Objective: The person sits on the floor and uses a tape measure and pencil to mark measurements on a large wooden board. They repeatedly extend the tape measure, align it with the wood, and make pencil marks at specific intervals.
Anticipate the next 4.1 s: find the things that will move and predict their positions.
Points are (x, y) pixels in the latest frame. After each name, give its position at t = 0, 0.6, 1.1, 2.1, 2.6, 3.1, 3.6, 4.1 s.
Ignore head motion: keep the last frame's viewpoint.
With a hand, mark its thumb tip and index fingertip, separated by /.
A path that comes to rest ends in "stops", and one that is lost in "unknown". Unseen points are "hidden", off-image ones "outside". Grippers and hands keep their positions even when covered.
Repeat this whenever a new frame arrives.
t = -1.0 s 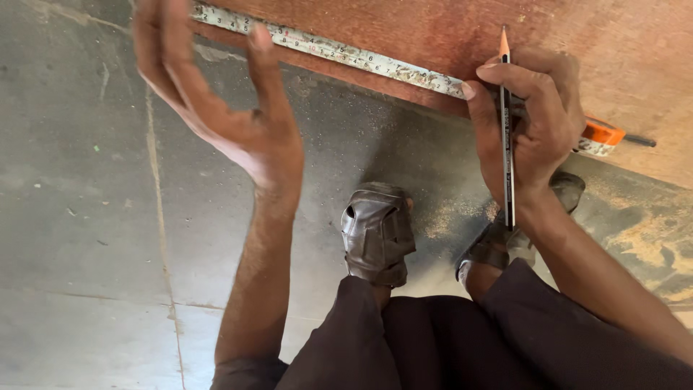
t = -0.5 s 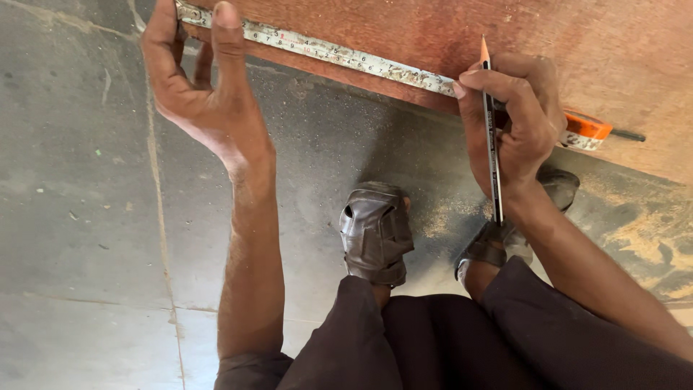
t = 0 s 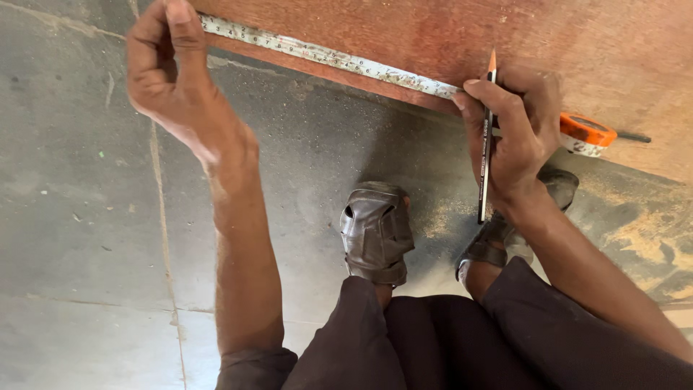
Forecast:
orange tape measure with white blade: (395, 76) (441, 90) (479, 95) (383, 68) (371, 60) stops
black and white striped pencil: (487, 138) (546, 149) (585, 157) (529, 150) (513, 143) (505, 144) stops
left hand: (182, 10)/(184, 11) (227, 42)/(226, 47) (292, 30)/(278, 56) (176, 5)/(185, 26) (172, 7)/(187, 39) (172, 9)/(186, 44) stops
right hand: (457, 88)/(471, 83) (504, 96)/(525, 90) (562, 104)/(568, 89) (466, 99)/(468, 92) (455, 88)/(458, 83) (448, 90)/(455, 87) (446, 85)/(455, 86) (451, 92)/(456, 88)

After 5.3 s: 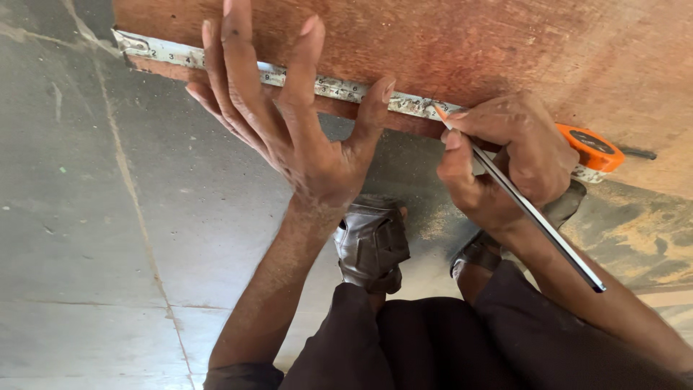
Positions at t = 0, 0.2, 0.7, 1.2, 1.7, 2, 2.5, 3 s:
orange tape measure with white blade: (357, 93) (357, 92) (396, 100) (426, 95) (554, 108) (588, 125) (633, 148) (615, 154)
black and white striped pencil: (518, 196) (518, 195) (510, 184) (564, 177) (683, 193) outside outside outside
left hand: (390, 80)/(318, 39) (393, 78)/(317, 39) (393, 77)/(311, 33) (381, 156)/(338, 90) (543, 212)/(571, 203) (575, 200)/(608, 180) (580, 181)/(614, 167) (577, 186)/(609, 168)
right hand: (458, 124)/(466, 122) (460, 121)/(465, 117) (487, 127)/(491, 116) (526, 126)/(553, 127) (664, 141)/(664, 151) (688, 169)/(690, 167) (692, 178)/outside outside

